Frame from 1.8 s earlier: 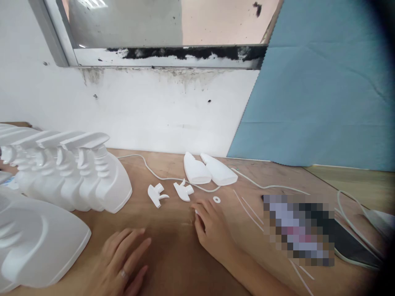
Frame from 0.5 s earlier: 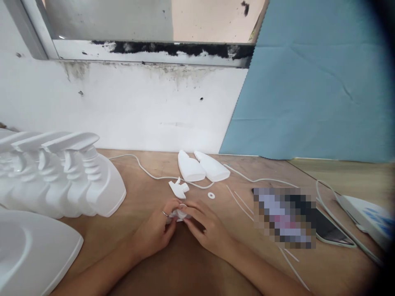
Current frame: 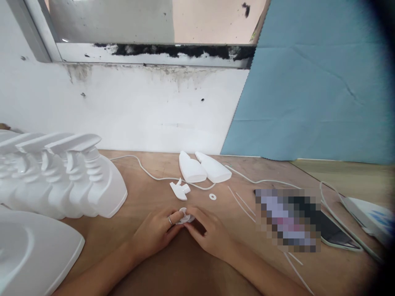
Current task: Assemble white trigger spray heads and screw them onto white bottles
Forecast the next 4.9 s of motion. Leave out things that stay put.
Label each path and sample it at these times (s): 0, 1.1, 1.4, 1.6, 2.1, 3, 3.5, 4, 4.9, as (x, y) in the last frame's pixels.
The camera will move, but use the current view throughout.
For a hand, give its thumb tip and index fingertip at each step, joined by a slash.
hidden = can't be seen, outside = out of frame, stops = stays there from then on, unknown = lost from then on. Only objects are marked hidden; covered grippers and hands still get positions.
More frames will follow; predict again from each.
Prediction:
thin translucent dip tube: (265, 224) (265, 224) (266, 227) (262, 224) (253, 217) (240, 182) (236, 198) (197, 180) (184, 187)
right hand: (190, 223)/(183, 214) (203, 205)/(197, 195) (229, 191)/(224, 187) (230, 190)/(228, 188) (225, 197)/(212, 191) (192, 207)/(187, 209) (187, 211)/(184, 215) (185, 212)/(182, 217) (185, 209)/(185, 220)

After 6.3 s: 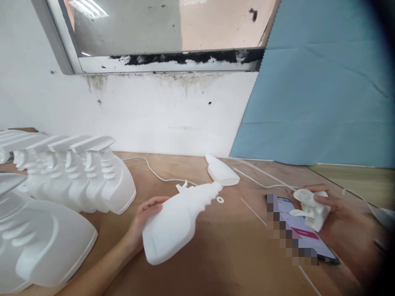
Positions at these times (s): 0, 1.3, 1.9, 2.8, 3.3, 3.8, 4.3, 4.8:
white trigger spray head: (312, 209) (313, 214) (243, 239) (204, 184) (191, 194) stops
white plastic bottle: (176, 224) (170, 222) (175, 237) (205, 250) (199, 253) (194, 256) stops
thin translucent dip tube: (267, 174) (255, 192) hidden hidden hidden hidden hidden hidden
left hand: (164, 203)/(169, 198) (157, 202)/(164, 200) (164, 210)/(171, 212) (198, 221)/(198, 230) (186, 196)/(185, 206) (187, 197)/(185, 205) (184, 194)/(184, 202) (184, 193)/(182, 190)
right hand: (310, 187)/(306, 193) (303, 199)/(303, 201) (230, 214)/(227, 214) (210, 194)/(198, 198) unknown

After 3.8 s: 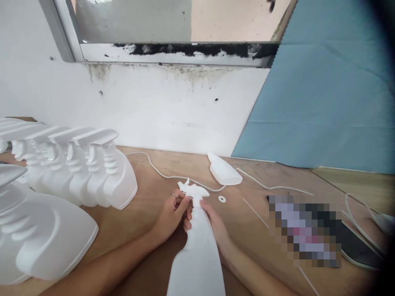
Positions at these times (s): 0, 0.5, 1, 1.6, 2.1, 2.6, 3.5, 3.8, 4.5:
left hand: (191, 195)/(187, 203) (188, 193)/(186, 200) (188, 191)/(184, 188) (190, 193)/(185, 184) (190, 194)/(187, 185) (192, 195)/(190, 188) (192, 195)/(191, 188) (193, 195)/(191, 188) (182, 189)/(184, 187)
right hand: (199, 199)/(188, 211) (198, 197)/(186, 211) (197, 197)/(188, 213) (199, 197)/(187, 216) (198, 200)/(190, 209) (199, 200)/(194, 207) (199, 199)/(194, 209) (201, 199)/(195, 208) (200, 203)/(192, 198)

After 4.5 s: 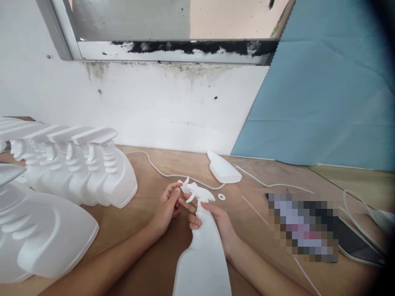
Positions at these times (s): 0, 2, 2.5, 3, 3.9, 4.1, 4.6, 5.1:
white trigger spray head: (199, 194) hidden hidden (23, 175) stops
white trigger spray head: (185, 184) (185, 184) (185, 184) (185, 184) (201, 205) (201, 208) stops
white plastic bottle: (204, 256) hidden hidden (56, 233) stops
small white ring gasket: (222, 197) (222, 197) (222, 197) (222, 197) (208, 202) (207, 202) (200, 204) (200, 204)
right hand: (200, 201)/(191, 196) (201, 200)/(192, 200) (202, 201)/(194, 201) (209, 202)/(206, 204) (213, 206)/(205, 200) (215, 207)/(205, 198) (212, 212)/(198, 204) (209, 213)/(203, 207)

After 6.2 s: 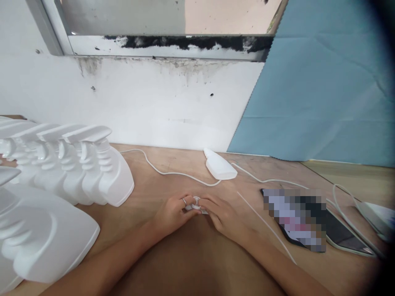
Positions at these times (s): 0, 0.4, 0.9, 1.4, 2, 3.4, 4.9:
thin translucent dip tube: (273, 230) (273, 230) (273, 230) (268, 224) (247, 216) (224, 196) (229, 175)
right hand: (208, 208)/(196, 207) (207, 210)/(195, 207) (206, 214)/(201, 213) (220, 195)/(219, 187) (216, 197)/(210, 189) (219, 188)/(218, 185) (209, 189)/(207, 189)

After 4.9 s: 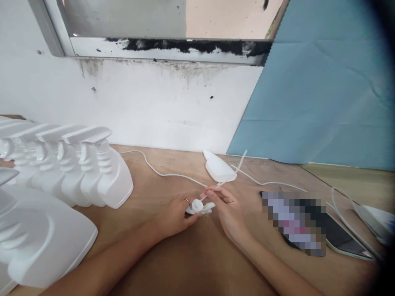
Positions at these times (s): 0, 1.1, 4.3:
white trigger spray head: hidden (197, 207) (156, 166)
white plastic bottle: (219, 168) (219, 168) (277, 196)
thin translucent dip tube: (228, 177) (223, 167) (190, 172)
right hand: (209, 191)/(207, 191) (205, 198)/(203, 204) (304, 195)/(290, 180)

